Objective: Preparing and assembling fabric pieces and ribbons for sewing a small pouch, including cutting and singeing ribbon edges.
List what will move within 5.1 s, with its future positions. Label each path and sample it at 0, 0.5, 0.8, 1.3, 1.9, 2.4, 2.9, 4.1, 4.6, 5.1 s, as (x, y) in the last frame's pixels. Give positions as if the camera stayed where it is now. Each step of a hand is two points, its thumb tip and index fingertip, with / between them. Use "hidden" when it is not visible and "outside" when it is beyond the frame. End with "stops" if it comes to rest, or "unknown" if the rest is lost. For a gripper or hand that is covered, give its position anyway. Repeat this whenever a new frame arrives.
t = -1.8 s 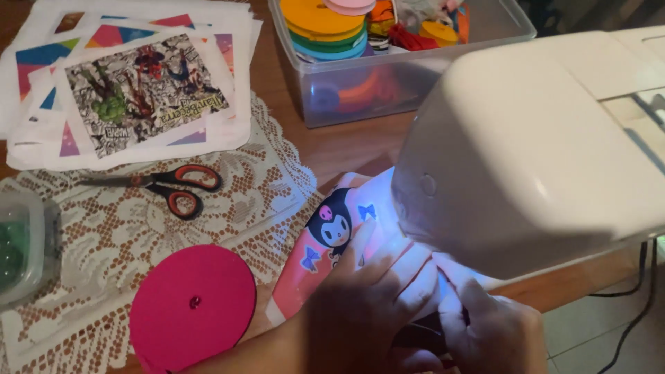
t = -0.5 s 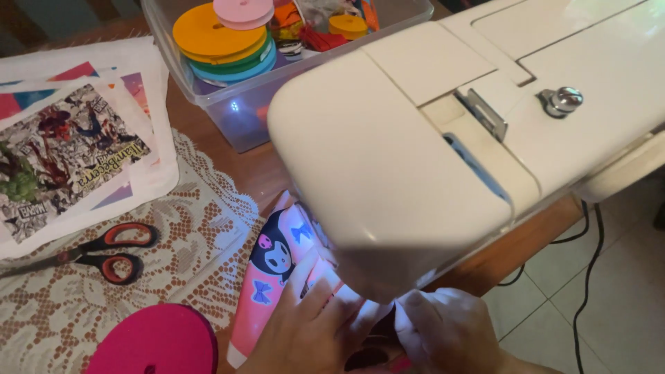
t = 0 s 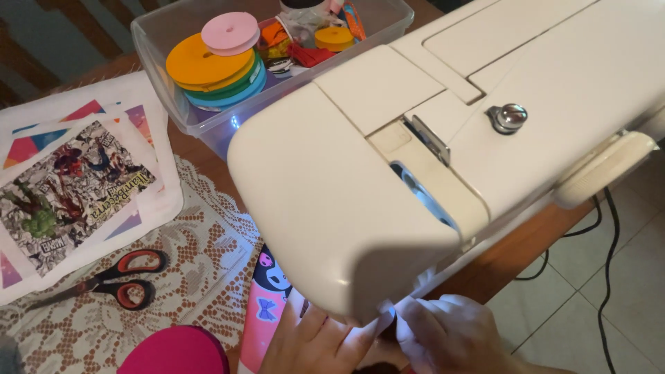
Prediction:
pink Kuromi printed fabric piece: (270, 296) (266, 307) (265, 308) (264, 301) (270, 286) (272, 282) (278, 277) hidden hidden (274, 299)
round white sewing machine dial: hidden hidden hidden hidden hidden hidden hidden (650, 93) (646, 93) outside
left hand: (364, 326)/(384, 316) (360, 327)/(382, 309) (360, 323)/(383, 308) (359, 320)/(368, 306) (394, 362)/(357, 316) (397, 371)/(360, 303) (399, 373)/(366, 297) unknown
right hand: (406, 323)/(400, 318) (412, 317)/(404, 322) (410, 314)/(402, 317) (405, 318)/(401, 311) (398, 314)/(405, 322) (407, 315)/(418, 322) (414, 318)/(415, 323) (602, 122)/outside (600, 121)/outside (408, 292)/(425, 269)

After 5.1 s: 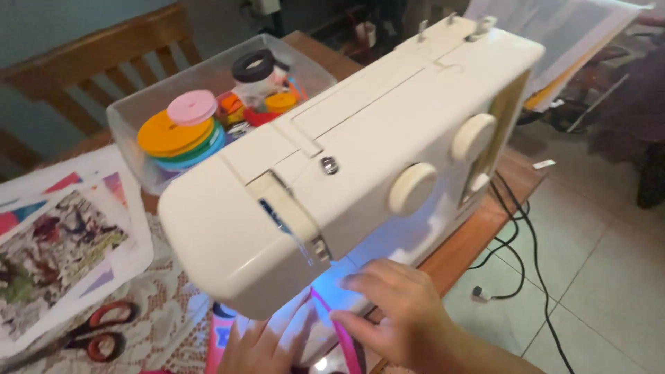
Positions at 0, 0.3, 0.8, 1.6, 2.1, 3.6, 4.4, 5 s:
pink Kuromi printed fabric piece: (223, 330) (225, 317) (233, 313) (263, 329) (254, 327) (256, 330) (245, 326) (248, 324)
magenta ribbon trailing from its roll: (339, 330) (333, 318) (340, 309) outside outside outside outside outside
left hand: (332, 364)/(310, 304) outside/(309, 310) outside/(313, 319) (235, 294)/(241, 248) (271, 241)/(263, 245) (243, 258)/(243, 257) (242, 240)/(254, 233) (228, 266)/(242, 249)
right hand: (335, 307)/(347, 286) (322, 312)/(340, 310) (344, 321)/(337, 298) (348, 326)/(335, 310) (348, 323)/(324, 299) (351, 328)/(339, 311) (354, 323)/(353, 330) (350, 323)/(360, 330)

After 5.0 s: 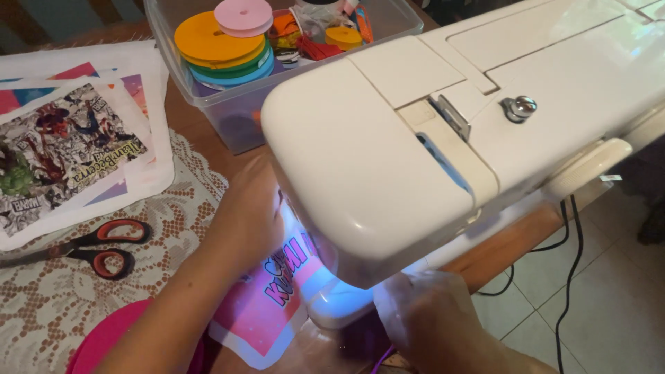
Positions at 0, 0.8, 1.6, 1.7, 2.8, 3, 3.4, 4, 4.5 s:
pink Kuromi printed fabric piece: (283, 272) (267, 221) (267, 232) (268, 233) (261, 243) (266, 242) (268, 240) (269, 236) (271, 259)
magenta ribbon trailing from its roll: (384, 358) (368, 289) hidden hidden (368, 362) (364, 370) outside (360, 289) (389, 317)
scissors with red and black handles: (81, 247) (81, 247) (81, 247) (81, 247) (81, 247) (81, 247) (81, 247) (81, 247) (111, 239)
left hand: (270, 207)/(289, 192) (353, 319)/(336, 259) (351, 349)/(318, 299) (347, 349)/(321, 297) (363, 346)/(322, 291) (364, 348)/(325, 276) (365, 358)/(335, 274) (337, 327)/(331, 273) (82, 249)/(92, 224)
right hand: (388, 295)/(398, 304) (376, 300)/(385, 314) (369, 327)/(375, 333) (371, 325)/(377, 334) (392, 313)/(392, 333) (396, 314)/(395, 331) (384, 296)/(394, 313) (371, 303)/(385, 324) (401, 296)/(404, 251)

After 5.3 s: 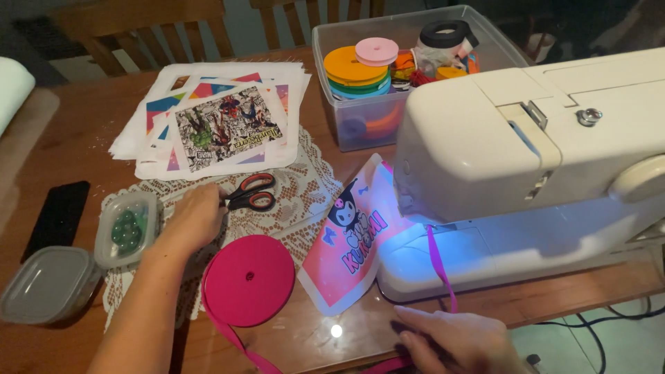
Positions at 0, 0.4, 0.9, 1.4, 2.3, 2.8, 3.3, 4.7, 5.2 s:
pink Kuromi printed fabric piece: (353, 234) (353, 234) (353, 234) (351, 211) (358, 218) (361, 213) (361, 225) (361, 241) (357, 237)
scissors with red and black handles: (234, 199) (293, 249) (427, 343) (484, 330) (466, 320) (467, 318) (473, 319) (467, 328) (466, 335)
loose white threads: hidden hidden hidden hidden hidden hidden hidden (364, 336) (348, 346)
left hand: (224, 210)/(223, 200) (259, 274)/(279, 236) (357, 300)/(363, 268) (412, 246)/(392, 253) (379, 256)/(381, 250) (392, 250)/(393, 250) (379, 283)/(381, 264) (349, 326)/(350, 331) (329, 333)/(332, 337)
right hand: (408, 338)/(396, 311) (390, 341)/(388, 305) (459, 371)/(459, 341) (515, 371)/(505, 344) (478, 361)/(481, 359) (476, 354)/(475, 350) (479, 360)/(479, 348) (475, 369)/(475, 357) outside/(477, 360)

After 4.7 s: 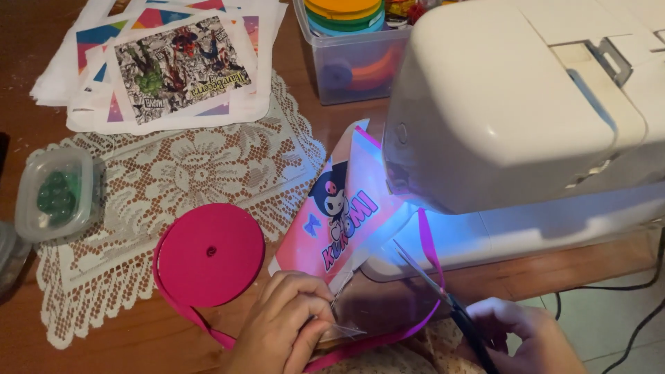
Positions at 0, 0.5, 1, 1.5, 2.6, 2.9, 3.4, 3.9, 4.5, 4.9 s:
pink Kuromi printed fabric piece: (343, 216) (337, 212) (341, 207) (341, 199) (330, 207) (332, 219) (329, 217) (329, 217) (329, 217) (334, 227)
scissors with red and black handles: (452, 305) (450, 311) (466, 312) (468, 315) (468, 307) (493, 308) (366, 344) (143, 182) (155, 182) (152, 187)
loose white threads: (343, 328) (317, 340) hidden hidden hidden hidden hidden hidden hidden hidden
left hand: (326, 319)/(327, 321) (303, 326)/(307, 329) (355, 298)/(328, 249) (309, 263)/(311, 254) (273, 304)/(270, 303) (291, 315)/(296, 318) (394, 315)/(371, 305) (165, 211)/(153, 190) (157, 196)/(145, 184) (168, 204)/(153, 179)
right hand: (456, 347)/(457, 335) (457, 352)/(459, 336) (465, 348)/(467, 338) (469, 342)/(470, 342) (466, 347)/(468, 330) (478, 341)/(486, 309) (398, 373)/(395, 332) (372, 309)/(385, 298) (351, 268)/(348, 257) (366, 270)/(363, 267)

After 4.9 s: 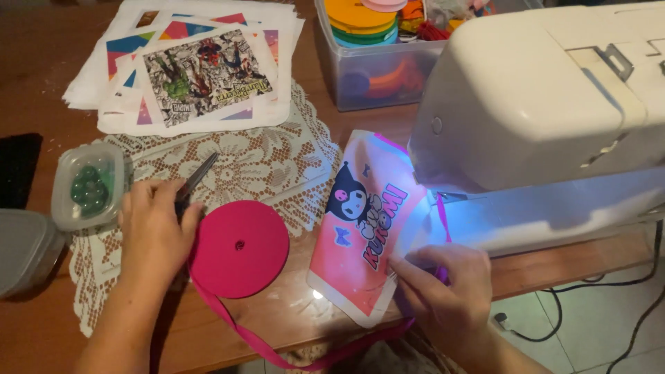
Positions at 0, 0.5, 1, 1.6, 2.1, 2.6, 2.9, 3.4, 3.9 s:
pink Kuromi printed fabric piece: (369, 223) (389, 231) (382, 243) (375, 242) (377, 241) (374, 245) (374, 243) stops
scissors with red and black handles: (187, 189) (177, 210) stops
loose white threads: hidden (443, 277) (437, 301) (413, 300) (415, 312) (422, 296) (429, 309) (412, 302) (413, 295)
left hand: (200, 206)/(186, 182) (389, 324)/(398, 275) (356, 315)/(365, 318) (347, 315)/(352, 316) (343, 317)/(351, 317) (343, 320)/(347, 316) (344, 320)/(347, 317) (345, 320)/(348, 318) (345, 314)/(348, 314)
right hand: (398, 265)/(396, 261) (433, 271)/(432, 266) (416, 283)/(430, 265) (407, 299)/(418, 282) (406, 337)/(406, 349) outside (454, 333)/(453, 335) (414, 309)/(427, 307) (426, 307)/(425, 291)

